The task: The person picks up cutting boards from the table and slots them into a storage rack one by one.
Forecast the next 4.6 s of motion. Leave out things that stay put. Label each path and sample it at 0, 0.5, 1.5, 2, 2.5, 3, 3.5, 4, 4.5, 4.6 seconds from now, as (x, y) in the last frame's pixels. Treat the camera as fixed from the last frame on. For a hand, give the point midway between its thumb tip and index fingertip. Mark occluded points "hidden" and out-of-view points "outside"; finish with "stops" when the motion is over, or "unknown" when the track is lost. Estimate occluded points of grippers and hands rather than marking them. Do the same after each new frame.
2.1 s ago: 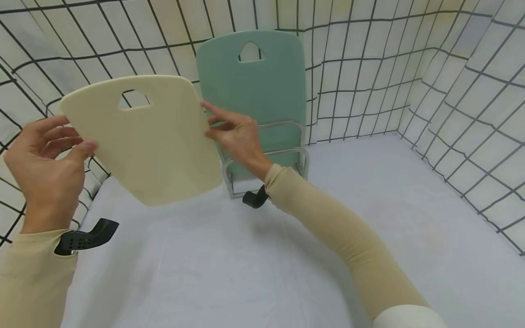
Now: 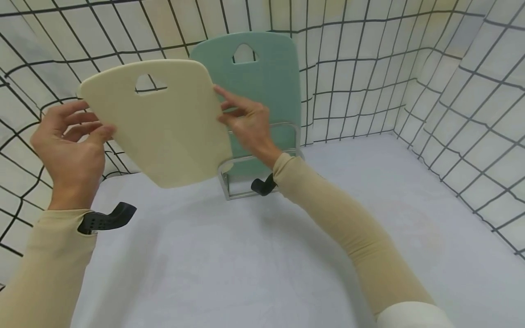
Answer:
cream cutting board: (163, 123) (168, 121) (175, 120) (179, 119) (183, 116) (186, 116) (189, 114) (193, 113) (200, 112) (201, 112)
left hand: (96, 111) (101, 109) (108, 107) (112, 105) (118, 104) (122, 102) (126, 101) (129, 100) (137, 99) (138, 99)
right hand: (208, 104) (212, 102) (219, 101) (222, 100) (226, 98) (229, 98) (232, 96) (236, 95) (242, 95) (243, 95)

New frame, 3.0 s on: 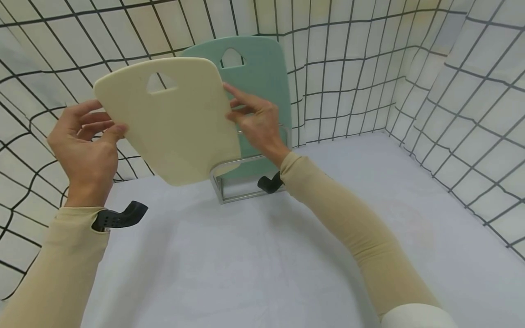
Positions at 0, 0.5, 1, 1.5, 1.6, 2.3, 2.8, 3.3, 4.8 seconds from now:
cream cutting board: (174, 121) (177, 119) (181, 118) (188, 117) (188, 117) (195, 117) (200, 117) (208, 117) (224, 115)
left hand: (108, 110) (112, 108) (116, 107) (124, 106) (124, 106) (132, 106) (137, 105) (146, 106) (165, 105)
right hand: (217, 102) (220, 100) (224, 99) (229, 98) (230, 99) (237, 98) (241, 99) (247, 100) (262, 100)

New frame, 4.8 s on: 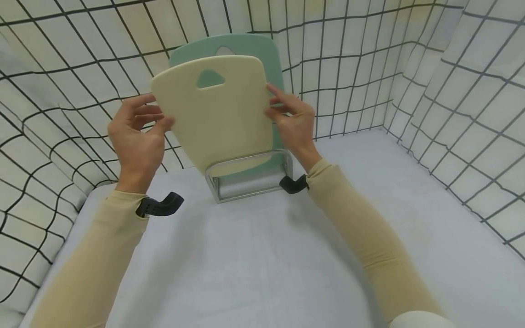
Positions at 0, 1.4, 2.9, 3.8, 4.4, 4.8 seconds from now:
cream cutting board: (218, 115) (227, 116) (231, 121) (232, 124) stops
left hand: (157, 105) (168, 105) (174, 113) (177, 117) (177, 124) (178, 126)
right hand: (257, 99) (265, 105) (268, 109) stops

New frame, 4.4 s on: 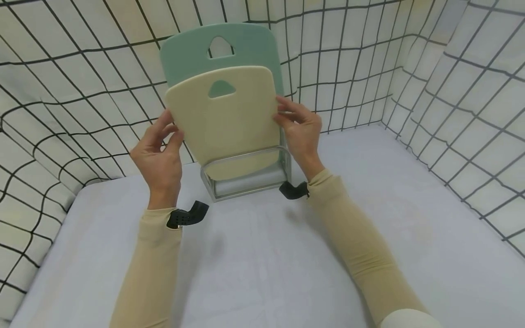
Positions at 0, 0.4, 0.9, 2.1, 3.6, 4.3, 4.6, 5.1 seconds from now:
cream cutting board: (227, 123) (227, 124) (228, 125) (233, 129) (233, 132) stops
left hand: (169, 120) (171, 122) (172, 124) (178, 126) stops

